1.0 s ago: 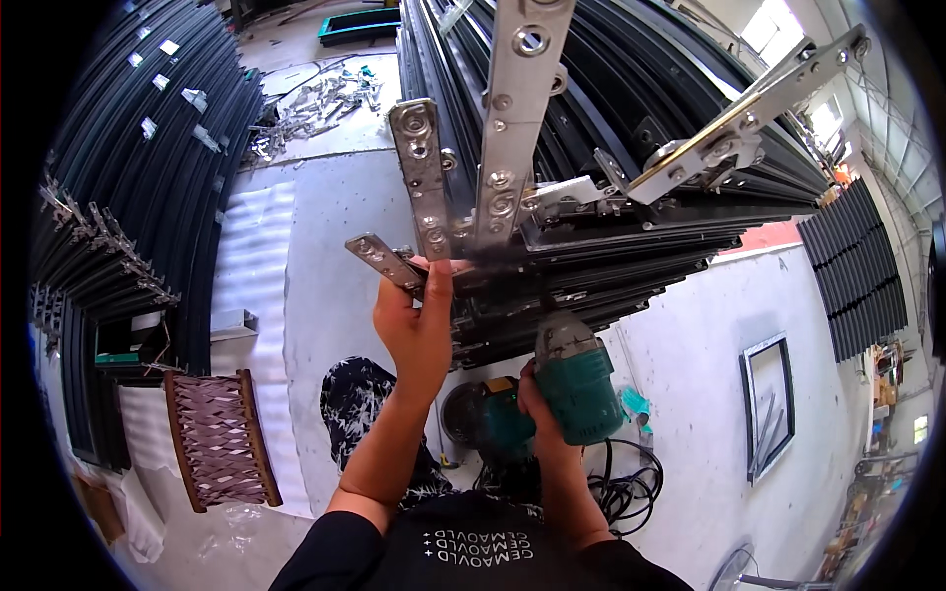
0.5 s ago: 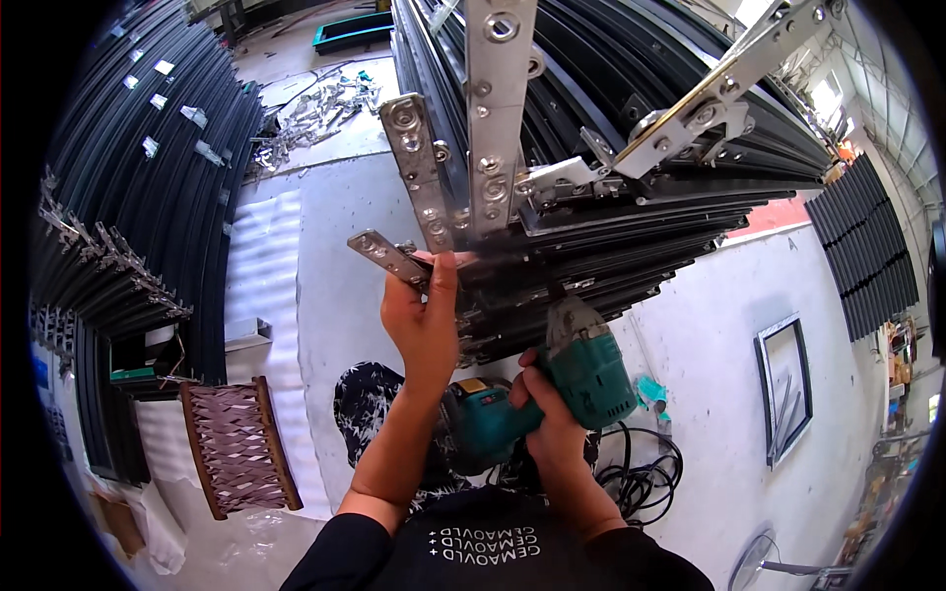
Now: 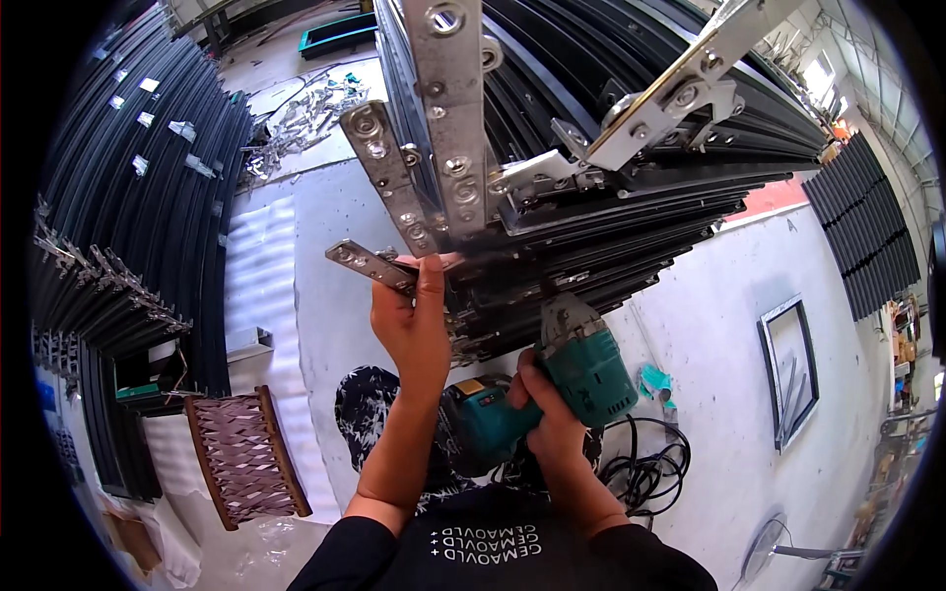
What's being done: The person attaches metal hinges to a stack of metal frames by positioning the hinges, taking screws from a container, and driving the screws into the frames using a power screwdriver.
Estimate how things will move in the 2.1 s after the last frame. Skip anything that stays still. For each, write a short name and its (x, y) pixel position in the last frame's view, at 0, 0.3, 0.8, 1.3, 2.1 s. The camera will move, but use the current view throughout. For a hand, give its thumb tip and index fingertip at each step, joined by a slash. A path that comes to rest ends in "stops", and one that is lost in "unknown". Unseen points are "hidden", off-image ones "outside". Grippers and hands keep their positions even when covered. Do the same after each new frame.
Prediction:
teal cordless power screwdriver: (572, 377) (569, 376) (571, 376) (598, 361) (590, 363)
right hand: (530, 364)/(531, 359) (528, 366)/(529, 363) (528, 368)/(531, 361) (563, 364)/(578, 326) (554, 356)/(573, 310)

